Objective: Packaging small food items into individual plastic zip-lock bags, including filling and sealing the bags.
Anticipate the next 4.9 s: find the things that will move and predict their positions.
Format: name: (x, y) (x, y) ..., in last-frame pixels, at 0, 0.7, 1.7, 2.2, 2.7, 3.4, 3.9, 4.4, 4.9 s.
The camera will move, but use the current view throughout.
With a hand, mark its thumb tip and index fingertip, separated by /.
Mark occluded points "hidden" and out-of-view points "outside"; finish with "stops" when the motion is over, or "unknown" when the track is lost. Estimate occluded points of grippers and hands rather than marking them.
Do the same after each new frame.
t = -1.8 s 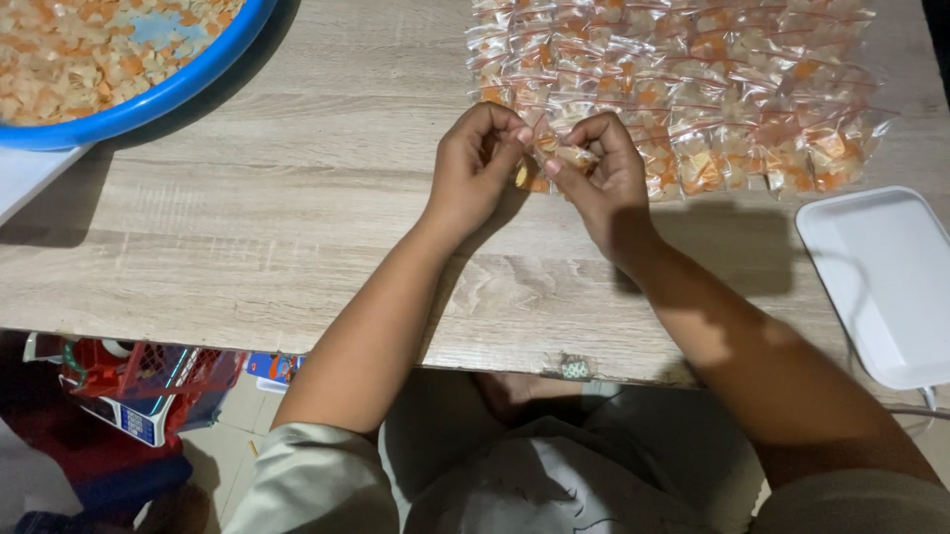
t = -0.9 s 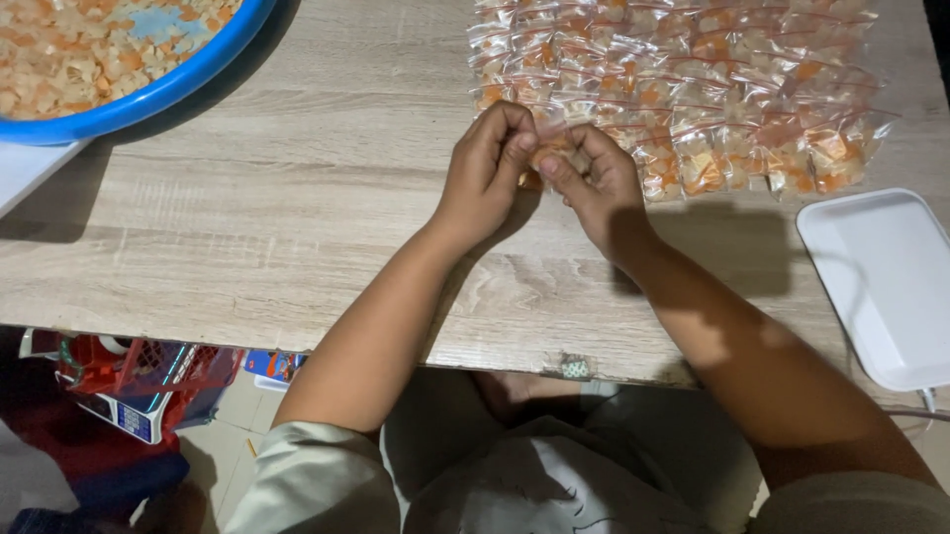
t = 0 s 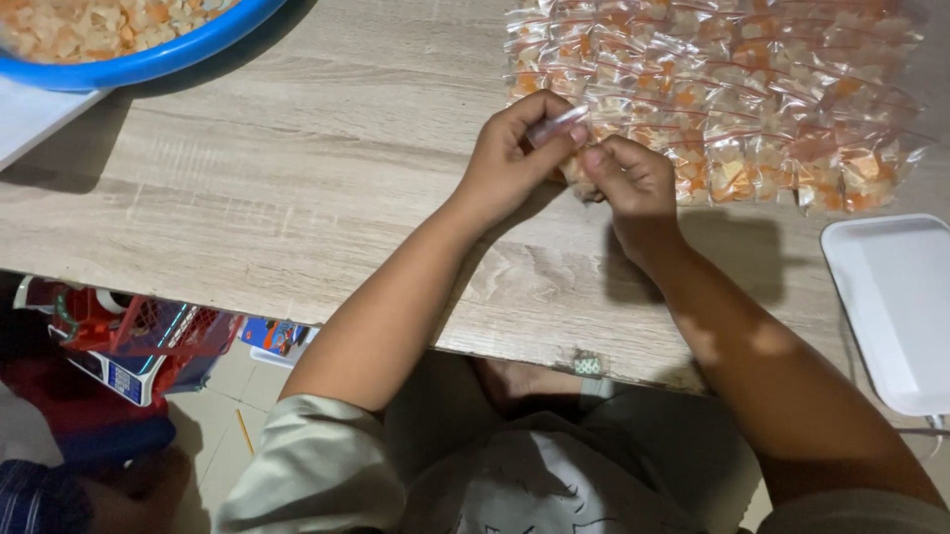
small zip-lock bag of chips: (576, 144) (575, 136) (588, 137) (585, 144) (578, 143) (587, 132) (587, 127) (588, 128) (601, 122)
left hand: (584, 136)/(576, 136) (581, 130)/(579, 110) (590, 143)/(585, 123) (572, 121)/(573, 128) (559, 107)/(549, 117) (569, 119)/(565, 120) (578, 128)/(577, 131) (571, 121)/(571, 124) (594, 144)/(581, 124)
right hand: (586, 154)/(589, 183) (579, 157)/(582, 165) (569, 164)/(577, 135) (565, 167)/(577, 144) (563, 167)/(574, 140) (583, 149)/(597, 151) (600, 142)/(608, 130) (615, 134)/(609, 142) (595, 146)/(618, 129)

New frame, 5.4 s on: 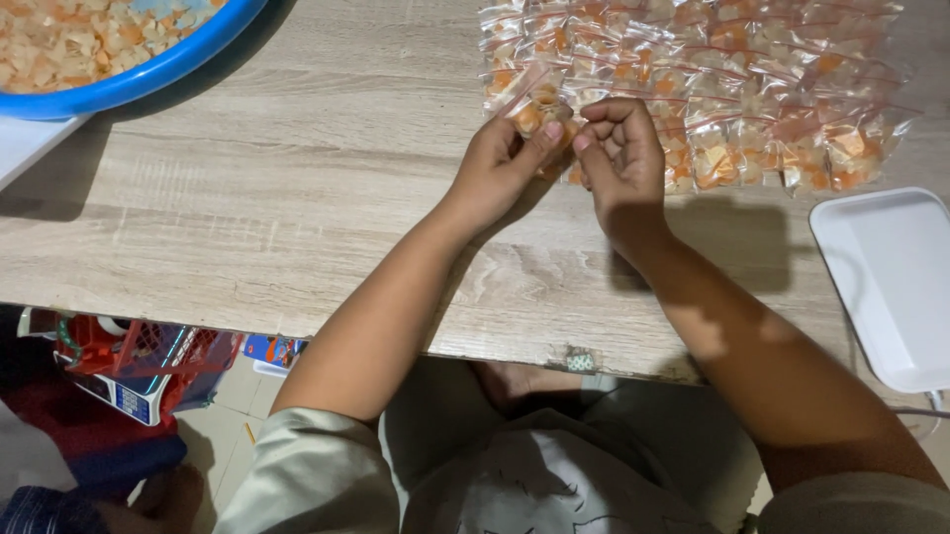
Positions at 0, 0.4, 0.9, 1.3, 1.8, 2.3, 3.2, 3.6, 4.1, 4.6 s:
small zip-lock bag of chips: (539, 108) (545, 108) (546, 120) (539, 123) (546, 160) (793, 70) hidden hidden hidden hidden
small zip-lock bag of chips: hidden hidden hidden hidden (629, 149) (629, 149) (629, 149) (629, 149) (620, 134) (584, 174)
left hand: (559, 128)/(560, 104) (555, 126)/(554, 110) (536, 109)/(543, 121) (543, 116)/(547, 106) (546, 117)/(531, 122) (432, 52)/(446, 66) (495, 78)/(500, 91) (504, 84)/(506, 96) (520, 99)/(529, 100) (561, 129)/(636, 152)
right hand: (576, 138)/(581, 123) (565, 142)/(572, 151) (567, 143)/(579, 158) (556, 157)/(568, 148) (536, 174)/(540, 140) (782, 61)/(823, 65) (742, 93)/(738, 78) (640, 112)/(625, 93) (646, 113)/(643, 101) (612, 128)/(632, 110)

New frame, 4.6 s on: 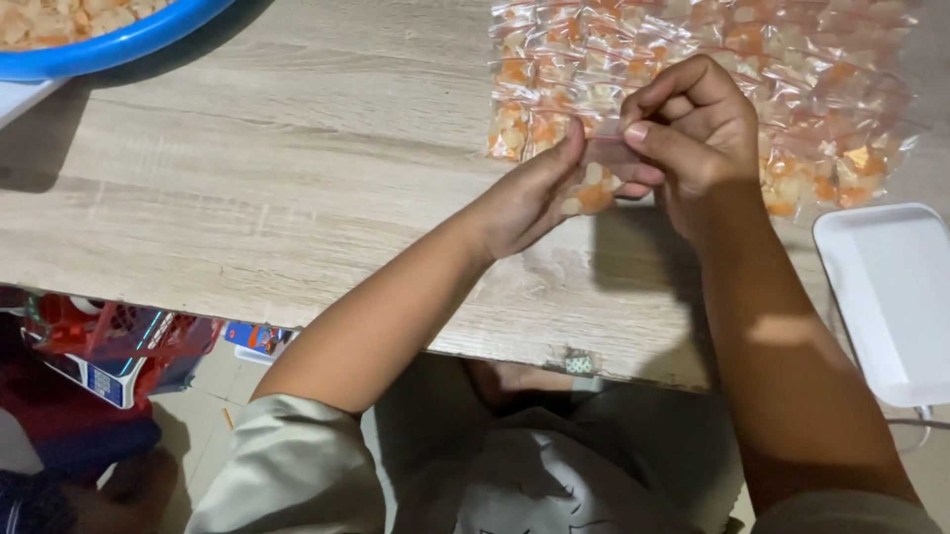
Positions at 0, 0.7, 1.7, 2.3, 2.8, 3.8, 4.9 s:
small zip-lock bag of chips: (597, 172) (574, 159) (576, 161) (574, 140) (573, 138) (572, 139) (574, 148)
left hand: (578, 123)/(652, 152) (563, 109)/(620, 146) (572, 116)/(617, 159) (582, 124)/(577, 133) (578, 119)/(568, 133) (585, 129)/(581, 132) (585, 144)/(583, 142)
right hand: (629, 126)/(651, 107) (622, 131)/(618, 100) (606, 133)/(603, 129) (627, 117)/(616, 127) (617, 120)/(614, 127) (614, 127)/(612, 132) (598, 154)/(606, 152)

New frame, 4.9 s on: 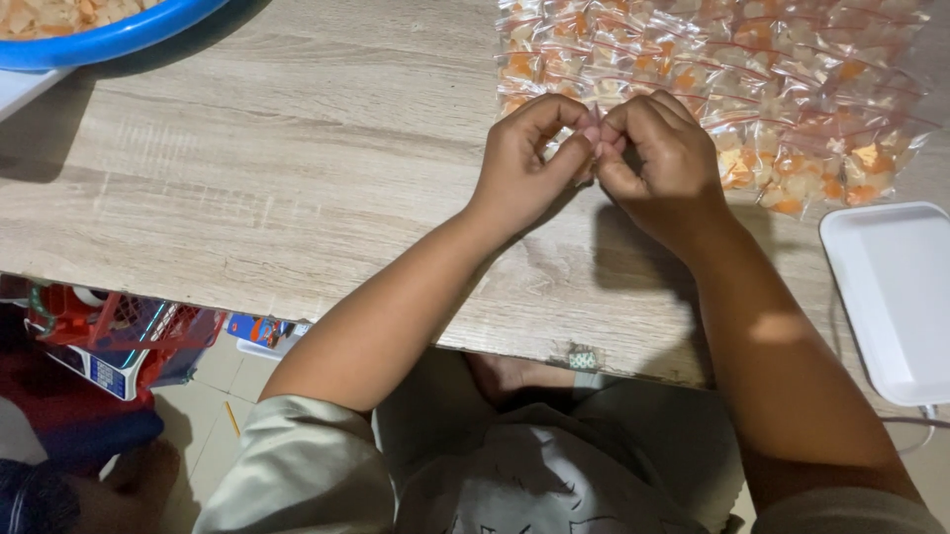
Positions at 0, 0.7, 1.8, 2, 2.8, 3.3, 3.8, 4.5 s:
small zip-lock bag of chips: (582, 142) (600, 152) (582, 148) (598, 145) (604, 156) (582, 135) outside outside
round blue basin of chips: (89, 21) (89, 21) (89, 21) (89, 21) (89, 21) (89, 21) (89, 21) outside
left hand: (593, 138)/(592, 135) (594, 138)/(598, 143) (588, 145)/(587, 152) (586, 149)/(589, 152) (635, 184)/(622, 119) (612, 146)/(603, 98) outside outside
right hand: (606, 149)/(614, 146) (619, 135)/(623, 143) (605, 160)/(600, 164) (637, 136)/(635, 144) (612, 155)/(631, 149) (618, 103)/(630, 81) (297, 89)/(279, 42) (204, 28)/outside

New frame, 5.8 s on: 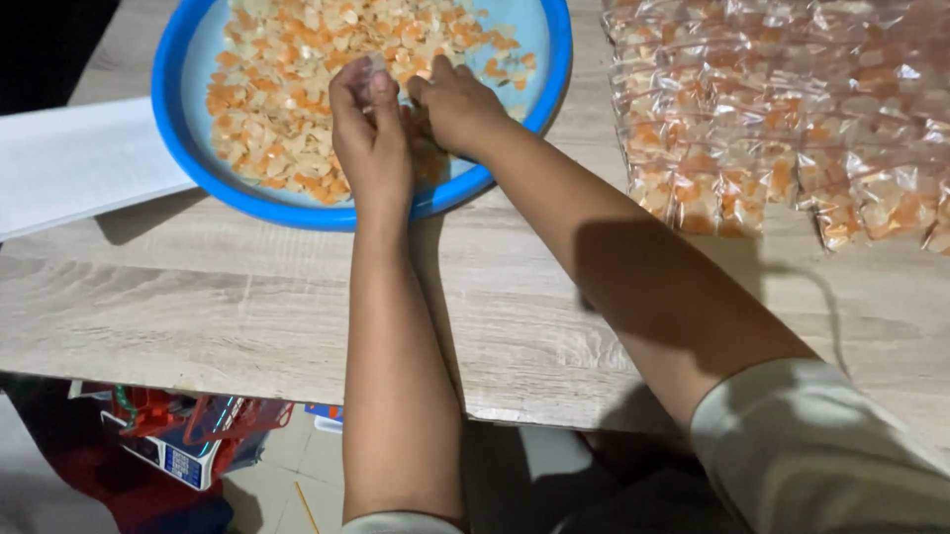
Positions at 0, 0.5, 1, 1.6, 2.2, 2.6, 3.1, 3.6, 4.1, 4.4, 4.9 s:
small zip-lock bag of chips: (371, 86) (425, 99) (429, 111) (423, 111) (423, 106) (393, 107) (609, 128) (759, 205) (781, 199) (773, 202) (779, 188)
handful of orange and white chips: hidden (457, 60) (446, 44) (437, 60) (444, 59) hidden hidden hidden hidden hidden hidden
left hand: (379, 83)/(370, 64) (437, 100)/(414, 76) (447, 109)/(421, 90) (443, 109)/(415, 86) (435, 102)/(410, 83) (352, 74)/(392, 44) (575, 77)/(630, 65) (746, 158)/(779, 157) (778, 177)/(774, 159) (777, 220)/(778, 192) (797, 207)/(792, 190)
right hand: (416, 99)/(429, 92) (452, 22)/(450, 35) (442, 2)/(437, 12) (429, 3)/(424, 21) (448, 12)/(443, 18) (461, 36)/(461, 13) (706, 290)/(706, 274) (794, 207)/(801, 165) (783, 196)/(781, 187) (832, 169)/(816, 174) (845, 166)/(827, 157)

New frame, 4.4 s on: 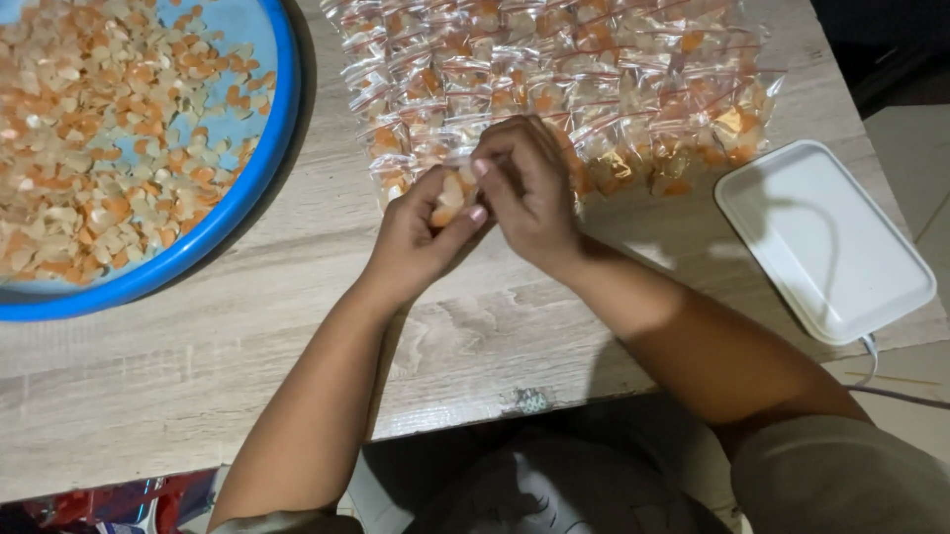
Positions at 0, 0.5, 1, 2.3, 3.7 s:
left hand: (475, 205)/(474, 177) (478, 193)/(484, 172) (476, 195)/(482, 196) (469, 198)/(469, 176) (473, 192)/(467, 193)
right hand: (479, 156)/(473, 161) (494, 149)/(482, 142) (470, 174)/(464, 166) (465, 177)/(462, 168) (471, 161)/(476, 175)

